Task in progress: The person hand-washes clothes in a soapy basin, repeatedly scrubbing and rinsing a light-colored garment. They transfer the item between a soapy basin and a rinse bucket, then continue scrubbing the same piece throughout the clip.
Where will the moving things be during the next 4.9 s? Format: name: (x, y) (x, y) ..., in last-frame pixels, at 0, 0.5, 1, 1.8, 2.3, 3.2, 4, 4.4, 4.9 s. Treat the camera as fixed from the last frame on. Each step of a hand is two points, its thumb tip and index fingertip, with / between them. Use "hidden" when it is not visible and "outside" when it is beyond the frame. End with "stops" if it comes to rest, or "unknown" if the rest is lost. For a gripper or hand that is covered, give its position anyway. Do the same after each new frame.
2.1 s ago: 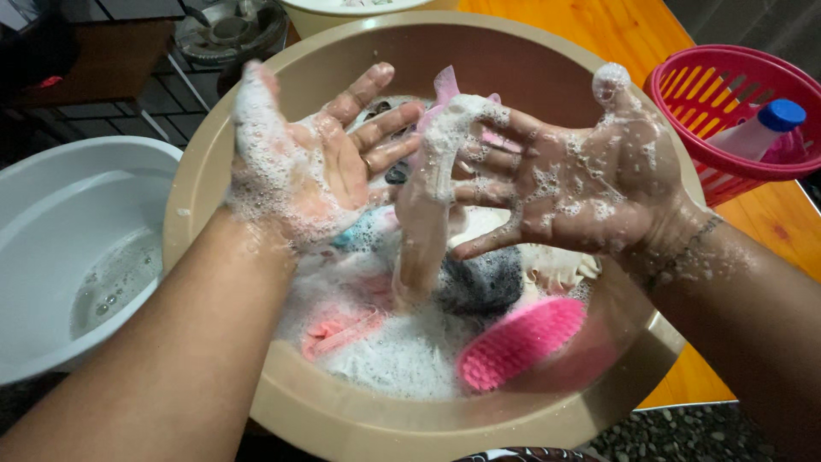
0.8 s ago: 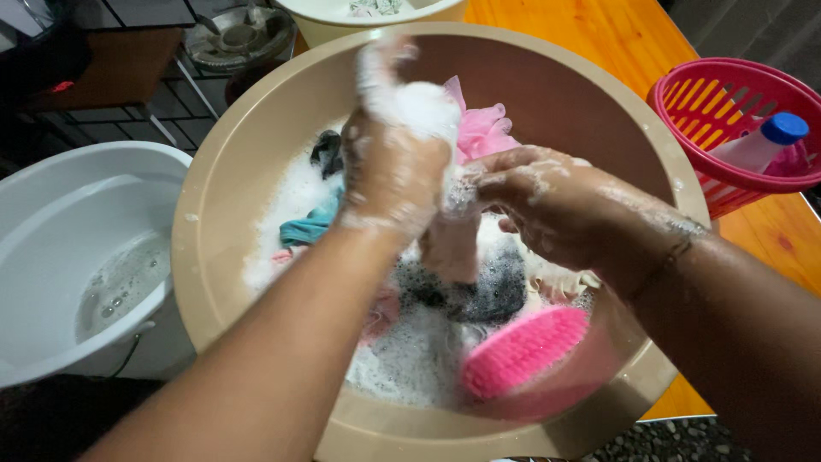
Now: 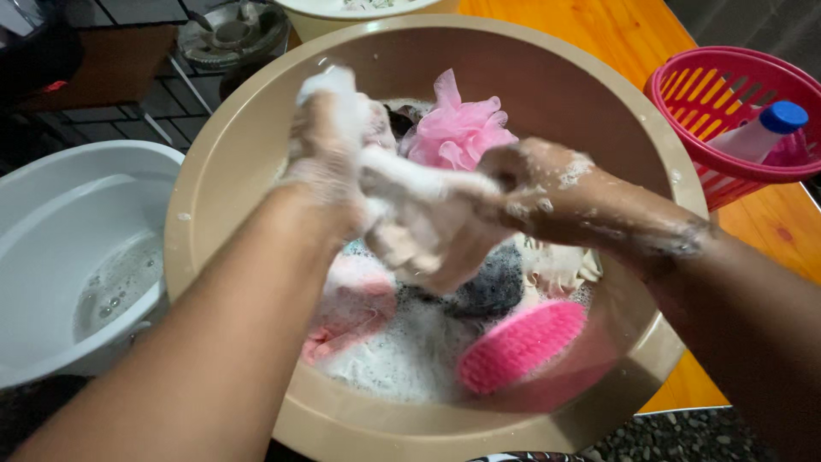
light beige garment: (423, 218) (478, 220) (438, 210) (423, 220) (424, 211) (425, 239) (435, 238) (447, 275) (447, 275)
left hand: (371, 105)/(376, 100) (228, 87)/(366, 123) (423, 145)/(420, 156) (394, 103)/(413, 125) (379, 138)/(395, 152) (388, 172)/(393, 161) (399, 147)/(401, 131) (348, 111)/(398, 144) (268, 102)/(375, 122)
right hand: (478, 209)/(493, 201) (545, 131)/(507, 162) (496, 174)/(500, 185) (454, 180)/(451, 200) (501, 117)/(466, 164) (474, 221)/(448, 231) (486, 199)/(485, 216) (526, 154)/(503, 166) (656, 65)/(507, 102)

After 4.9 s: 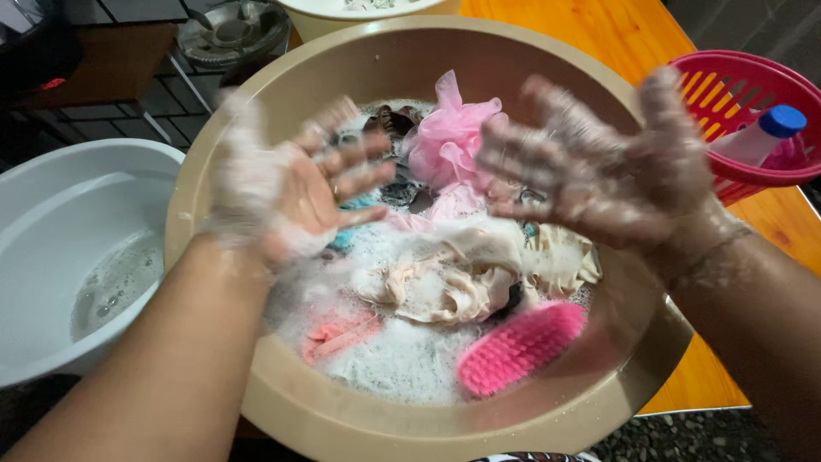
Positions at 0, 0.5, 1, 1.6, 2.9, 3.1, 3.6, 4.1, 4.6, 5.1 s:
light beige garment: (449, 276) (452, 244) (489, 139) (458, 253) (479, 179) (539, 192) (536, 187) (519, 200) (424, 263) (424, 263)
left hand: (272, 105)/(378, 125) (461, 291)/(457, 262) (477, 157)/(471, 110) (370, 139)/(388, 165) (480, 146)/(468, 99) (552, 206)/(557, 157) (542, 198)/(543, 156) (521, 208)/(517, 179) (271, 142)/(348, 166) (339, 153)/(385, 167)
right hand: (656, 69)/(509, 105) (462, 198)/(455, 218) (506, 166)/(476, 186) (538, 102)/(484, 147) (466, 180)/(443, 191) (466, 192)/(441, 197) (458, 198)/(437, 193) (449, 196)/(428, 186) (544, 130)/(485, 174) (613, 95)/(492, 117)

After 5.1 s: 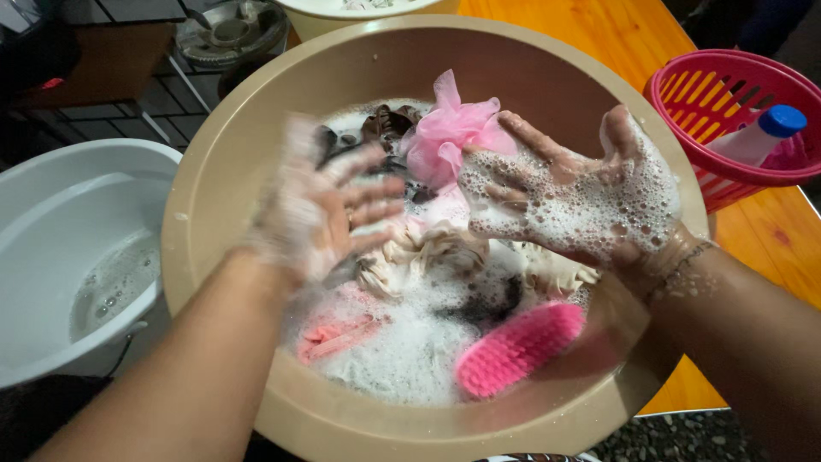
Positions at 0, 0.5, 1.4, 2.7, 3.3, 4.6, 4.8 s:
light beige garment: (423, 261) (423, 261) (434, 190) (427, 270) (429, 270) (440, 199) (494, 179)
left hand: (336, 148)/(384, 163) (519, 206)/(514, 168) (417, 140)/(431, 161) (214, 128)/(360, 115) (406, 265)/(395, 245) (458, 143)/(455, 152) (497, 116)/(503, 119)
right hand: (617, 92)/(493, 113) (455, 231)/(448, 222) (467, 220)/(455, 223) (628, 111)/(510, 110) (459, 291)/(457, 245) (483, 128)/(462, 169) (460, 186)/(453, 207)

